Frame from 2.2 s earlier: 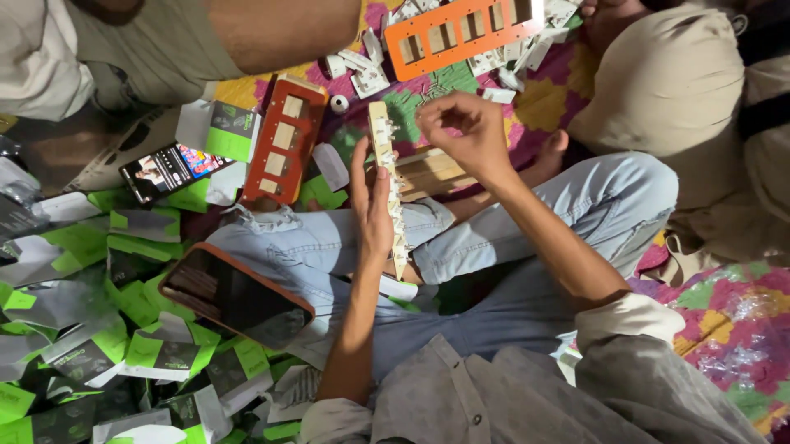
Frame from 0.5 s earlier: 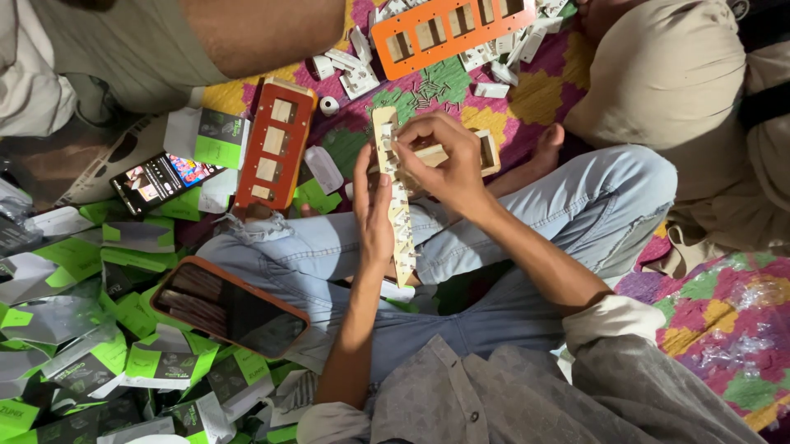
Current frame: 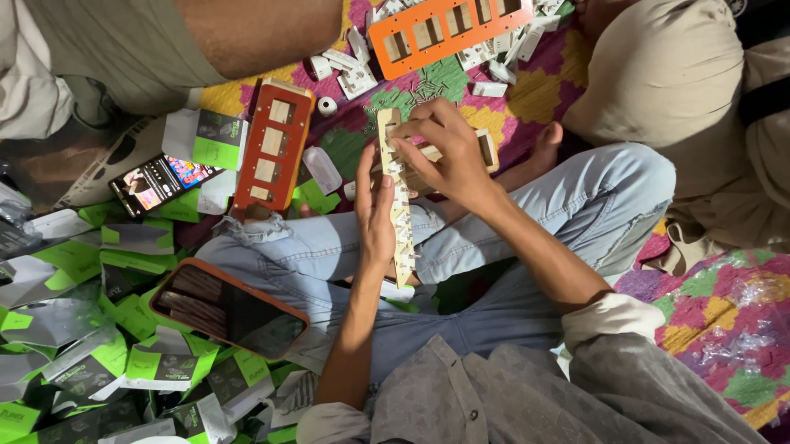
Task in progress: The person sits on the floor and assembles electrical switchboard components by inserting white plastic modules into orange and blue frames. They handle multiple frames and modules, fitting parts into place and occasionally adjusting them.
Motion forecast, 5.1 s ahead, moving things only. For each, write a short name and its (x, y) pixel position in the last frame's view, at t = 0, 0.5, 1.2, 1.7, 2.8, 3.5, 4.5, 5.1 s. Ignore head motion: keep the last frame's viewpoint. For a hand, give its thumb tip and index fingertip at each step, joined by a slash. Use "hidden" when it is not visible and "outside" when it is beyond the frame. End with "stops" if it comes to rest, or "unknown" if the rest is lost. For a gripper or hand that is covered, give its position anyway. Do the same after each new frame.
blue switchboard faceplate with white modules: (397, 197) (399, 200) (400, 198) (402, 201) (407, 200) (409, 204) stops
left hand: (386, 178)/(372, 144) (387, 181)/(373, 147) (391, 179)/(377, 145) (393, 180)/(378, 148) (399, 181)/(383, 148) stops
right hand: (396, 145)/(400, 130) (394, 147)/(399, 133) (397, 140)/(403, 113) (394, 138)/(398, 129) (397, 137)/(403, 139) (406, 145)/(402, 114) (409, 125)/(398, 115) (403, 139)/(394, 116)

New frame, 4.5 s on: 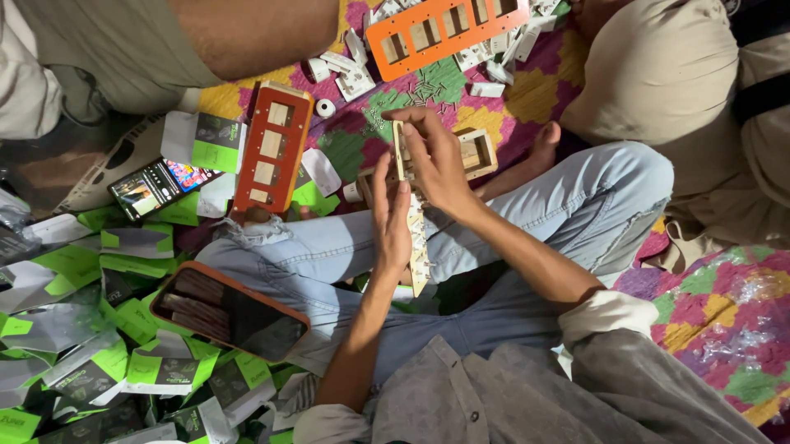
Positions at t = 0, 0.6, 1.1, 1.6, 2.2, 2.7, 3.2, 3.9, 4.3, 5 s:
blue switchboard faceplate with white modules: (412, 207) (412, 207) (414, 208) (415, 208) (412, 208) (412, 207) (398, 197) (481, 176) (443, 147) (428, 164)
left hand: (402, 184)/(386, 154) (402, 184)/(386, 153) (404, 185)/(388, 155) (404, 186)/(388, 156) (401, 185)/(386, 154) (401, 185)/(387, 154) (365, 179)/(375, 142) (405, 189)/(357, 141) (369, 173)/(368, 151) (382, 175)/(354, 165)
right hand: (408, 126)/(397, 116) (402, 140)/(393, 118) (402, 131)/(393, 114) (405, 133)/(397, 116) (402, 146)/(395, 117) (402, 141)/(395, 116) (443, 116)/(423, 113) (571, 147)/(550, 125) (531, 144)/(520, 119) (496, 141)/(506, 115)

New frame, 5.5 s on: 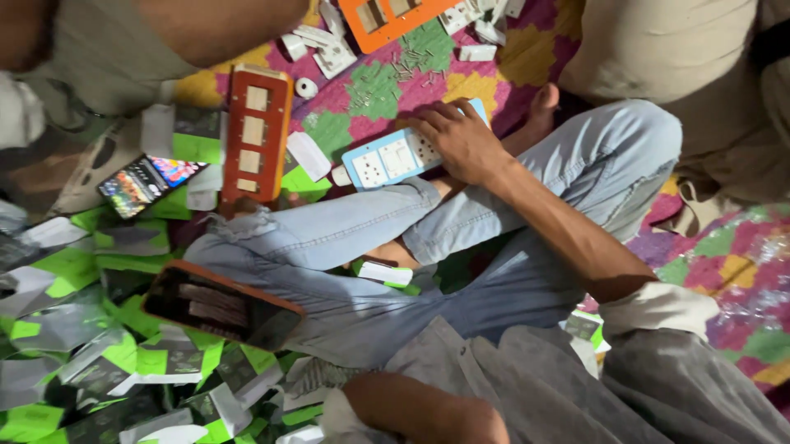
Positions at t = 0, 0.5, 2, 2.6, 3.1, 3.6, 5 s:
blue switchboard faceplate with white modules: (413, 148) (413, 147) (383, 90) (348, 81) (343, 77) (344, 78) outside
brown wooden switchboard box: (416, 158) (420, 161) (365, 72) (317, 71) (308, 64) (317, 63) outside
left hand: (500, 414)/(469, 370) (498, 400)/(449, 338) (353, 145)/(346, 125) (324, 143)/(312, 146) (311, 147)/(300, 143) (323, 151)/(301, 124) outside
right hand: (439, 145)/(405, 114) (447, 155)/(414, 119) (576, 40)/outside (435, 120)/(414, 68) (447, 167)/(399, 119) (518, 147)/(474, 164) (423, 177)/(424, 141)

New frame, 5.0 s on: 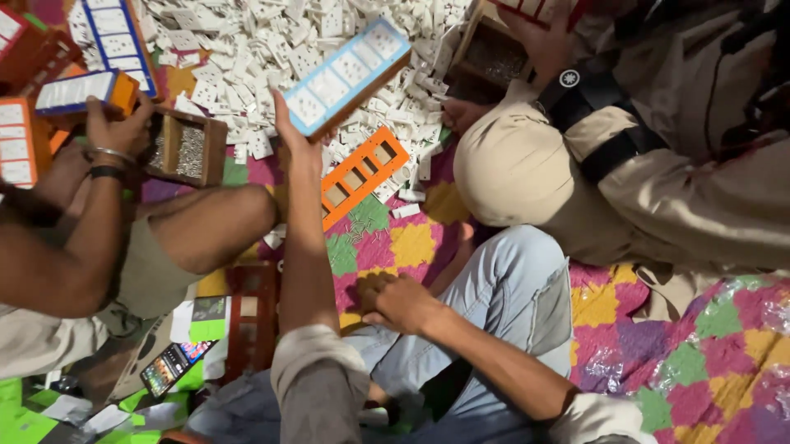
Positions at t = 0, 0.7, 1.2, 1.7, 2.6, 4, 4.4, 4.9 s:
blue switchboard faceplate with white modules: (346, 76) (359, 59) hidden hidden hidden hidden hidden hidden
brown wooden switchboard box: (357, 99) (364, 73) (364, 73) hidden hidden hidden hidden hidden
orange faceplate with five cutouts: (355, 179) (355, 179) (351, 193) (346, 333) (360, 296) (341, 323) (344, 316) (342, 313)
orange-sided wooden switchboard box: (355, 184) (355, 184) (352, 196) (350, 312) (368, 294) (370, 285) stops
left hand: (265, 86)/(308, 82) (320, 96)/(305, 104) (343, 226)/(318, 192) (316, 343)/(264, 349) (353, 313)/(305, 298) (314, 334)/(335, 318) (314, 325)/(335, 315) (301, 322)/(341, 316)
right hand: (365, 323)/(365, 292) (362, 323)/(368, 300) (372, 276)/(370, 263) (402, 298)/(400, 270) (397, 267)/(397, 255) (350, 328)/(350, 312) (339, 224)/(350, 218) unknown

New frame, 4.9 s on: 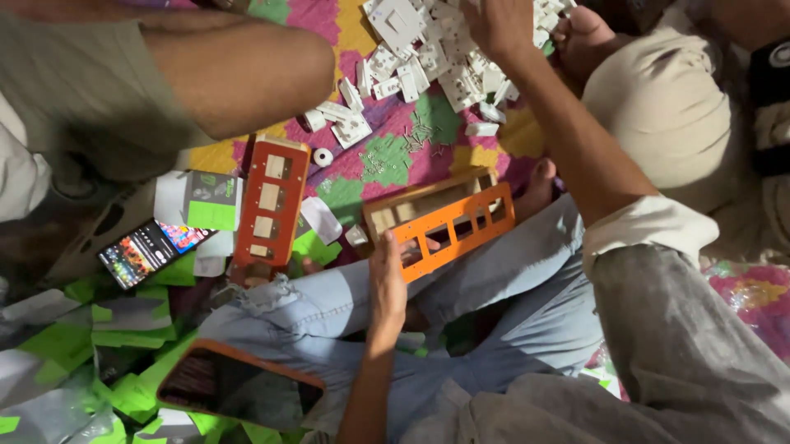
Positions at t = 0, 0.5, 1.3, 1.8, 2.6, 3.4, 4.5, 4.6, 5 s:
orange faceplate with five cutouts: (447, 232) (440, 223) (454, 216) (467, 246) (458, 241) (467, 230) (445, 247) (442, 247) (443, 253)
white socket module: hidden hidden (408, 261) (422, 261) (417, 256) (421, 264) (422, 269) (422, 268) (430, 273)
left hand: (383, 232)/(422, 234) (364, 230)/(404, 221) (374, 245)/(397, 229) (432, 254)/(425, 238) (426, 245)/(422, 240) (431, 256)/(418, 228) (431, 264)/(418, 237) (432, 265)/(419, 237) (442, 271)/(430, 248)

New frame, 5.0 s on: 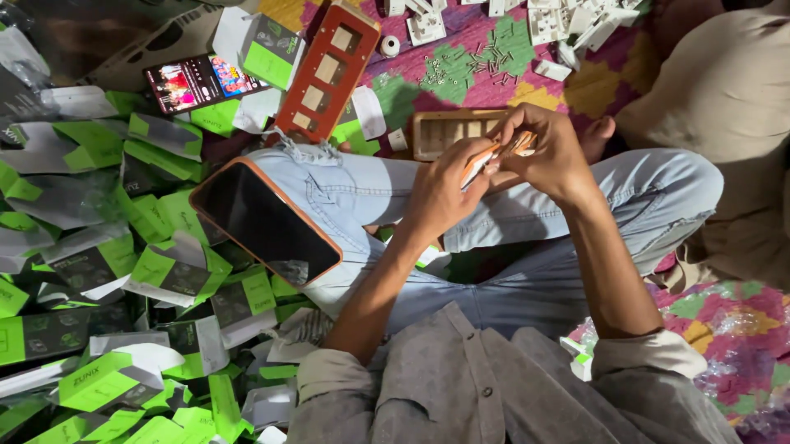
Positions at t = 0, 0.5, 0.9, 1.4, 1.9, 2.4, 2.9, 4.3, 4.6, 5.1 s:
orange faceplate with five cutouts: (496, 153) (490, 159) (488, 159) (550, 147) (576, 161) (324, 52) (346, 48) (371, 58) (373, 58) (378, 57)
white socket module: (476, 170) (468, 168) (451, 154) (478, 131) (482, 165) (394, 140) (408, 137) (416, 143) stops
left hand: (491, 170)/(488, 141) (486, 163)/(475, 136) (477, 153)/(449, 119) (503, 178)/(485, 109) (523, 201)/(474, 141) (334, 137)/(399, 106) (350, 129)/(415, 108) (364, 127)/(389, 101) (367, 125)/(400, 103) (369, 123)/(406, 101)
right hand: (492, 160)/(504, 139) (477, 159)/(486, 141) (507, 125)/(513, 130) (550, 106)/(567, 116) (559, 123)/(593, 104) (479, 85)/(477, 69) (463, 86)/(463, 79) (463, 140)/(458, 125) (453, 139)/(453, 126) (455, 138)/(451, 127)

